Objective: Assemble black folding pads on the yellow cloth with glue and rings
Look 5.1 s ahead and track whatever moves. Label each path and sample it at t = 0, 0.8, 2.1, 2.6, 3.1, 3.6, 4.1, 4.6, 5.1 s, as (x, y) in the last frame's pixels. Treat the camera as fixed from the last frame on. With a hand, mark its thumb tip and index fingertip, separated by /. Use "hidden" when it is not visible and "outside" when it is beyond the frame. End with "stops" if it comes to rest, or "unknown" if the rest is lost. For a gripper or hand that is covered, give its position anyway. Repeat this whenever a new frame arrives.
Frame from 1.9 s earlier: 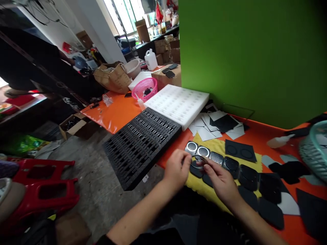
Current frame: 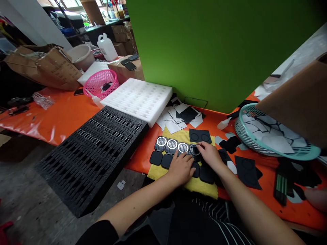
silver metal ring: hidden hidden (197, 155) (206, 154) stops
silver metal ring: hidden hidden hidden hidden hidden hidden hidden (203, 167) (221, 156)
left hand: (196, 169)/(196, 159) (124, 146)/(127, 145) (136, 149)/(137, 145) (106, 143)/(104, 143) (103, 144)/(101, 141) (97, 144)/(99, 144) (97, 143)/(93, 146) (199, 169)/(196, 167) (226, 187)/(223, 168)
right hand: (199, 145)/(196, 145) (206, 151)/(203, 147) (200, 156)/(196, 152) (209, 148)/(206, 148) (215, 147)/(213, 144) (219, 154)/(217, 151) (216, 154)/(214, 152) (211, 162)/(206, 157) (224, 151)/(220, 151)

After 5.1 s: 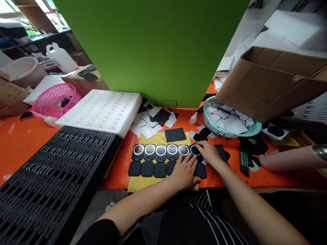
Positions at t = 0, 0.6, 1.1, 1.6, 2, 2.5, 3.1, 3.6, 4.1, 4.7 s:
partly used sticker backing sheet: (219, 152) (211, 154) (212, 146) (203, 170) (231, 153) hidden hidden hidden hidden hidden
black adhesive cover: hidden hidden (213, 140) (203, 162) (263, 152) (238, 154) (204, 149) (197, 153) stops
left hand: (202, 179)/(199, 160) (203, 179)/(199, 159) (202, 165)/(198, 152) (203, 165)/(203, 168) (222, 150)/(222, 152) (206, 159)/(208, 157) (201, 177)/(205, 168) stops
right hand: (197, 145)/(195, 146) (198, 142)/(199, 143) (221, 137)/(222, 139) (207, 166)/(200, 161) (281, 160)/(277, 160) (253, 161)/(252, 154) (209, 151)/(209, 151) (202, 154)/(203, 154) stops

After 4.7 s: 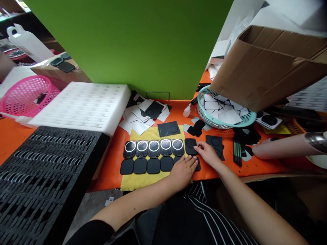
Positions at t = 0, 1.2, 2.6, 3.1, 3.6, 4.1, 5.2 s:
two-cover sticker backing sheet: (215, 146) (215, 146) (187, 171) (183, 174) (188, 177) stops
black adhesive cover: hidden hidden hidden (203, 148) (189, 145) (183, 145) (178, 146)
left hand: (194, 172)/(199, 162) (194, 171)/(199, 162) (187, 169)/(187, 167) (175, 177)/(174, 181) (184, 176)/(183, 171) stops
right hand: (196, 147)/(197, 148) (195, 146)/(195, 148) (190, 167)/(182, 160) (211, 146)/(206, 148) (194, 151)/(194, 136) (186, 148)/(185, 146) (182, 146)/(182, 146)

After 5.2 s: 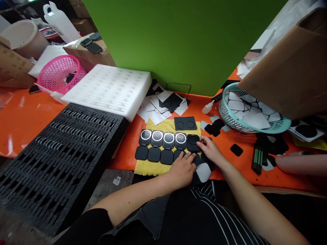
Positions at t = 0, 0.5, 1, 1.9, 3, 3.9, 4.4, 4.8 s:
two-cover sticker backing sheet: (201, 174) (201, 173) (201, 173) (189, 147) hidden hidden hidden hidden
black adhesive cover: hidden hidden hidden (194, 155) (308, 156) (187, 140) (179, 139) (179, 139)
left hand: (195, 170)/(194, 166) (195, 170)/(194, 166) (195, 170)/(194, 166) (188, 155)/(187, 154) (258, 131)/(252, 136) (182, 167)/(185, 158) (181, 165)/(185, 158) (181, 164)/(185, 158)
right hand: (198, 143)/(198, 142) (198, 143)/(198, 142) (198, 143)/(198, 143) (208, 148)/(205, 141) (326, 175)/outside (192, 144)/(194, 146) (185, 143)/(187, 146) (185, 143)/(187, 146)

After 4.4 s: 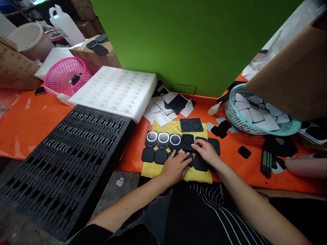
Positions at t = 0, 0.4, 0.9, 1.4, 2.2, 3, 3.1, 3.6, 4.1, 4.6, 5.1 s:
two-cover sticker backing sheet: (192, 125) (192, 125) (192, 125) (192, 125) (192, 125) (192, 125) (192, 125) (191, 123) (181, 154) (185, 168) (184, 186)
left hand: (190, 168)/(193, 160) (189, 167)/(193, 160) (189, 166)/(193, 160) (189, 166)/(194, 160) (189, 166)/(194, 160) (189, 166)/(193, 160) (189, 166)/(193, 161) (192, 164)/(194, 161) (179, 155)/(179, 157) (184, 170)/(181, 171) (178, 177)/(179, 178)
right hand: (193, 145)/(194, 147) (193, 145)/(194, 147) (192, 145)/(195, 148) (193, 145)/(194, 148) (192, 145)/(194, 148) (190, 143)/(194, 147) (190, 140)/(196, 141) (197, 129)/(195, 121) (191, 165)/(183, 160) (193, 177)/(184, 172) (208, 141)/(213, 134)

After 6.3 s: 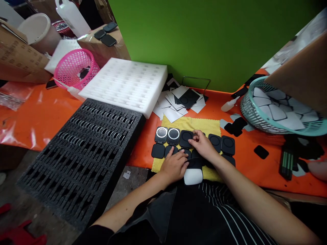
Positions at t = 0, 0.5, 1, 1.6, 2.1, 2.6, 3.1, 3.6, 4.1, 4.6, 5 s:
two-cover sticker backing sheet: (194, 171) (194, 171) (193, 171) (196, 169) (205, 171) (313, 110) hidden hidden hidden hidden hidden
black adhesive cover: (195, 163) (195, 163) (195, 163) (197, 160) (201, 158) outside (202, 162) (174, 135) stops
left hand: (188, 164)/(192, 163) (187, 163)/(191, 162) (187, 163)/(190, 161) (189, 159)/(190, 158) (201, 164)/(202, 167) (314, 132)/(291, 117) (195, 162)/(202, 162) (175, 163)/(177, 152) stops
right hand: (190, 140)/(191, 134) (190, 139)/(191, 133) (190, 139)/(189, 133) (200, 138)/(197, 135) (205, 160)/(198, 156) outside (209, 163)/(209, 164) (178, 137)/(179, 138) (177, 138)/(178, 140) stops

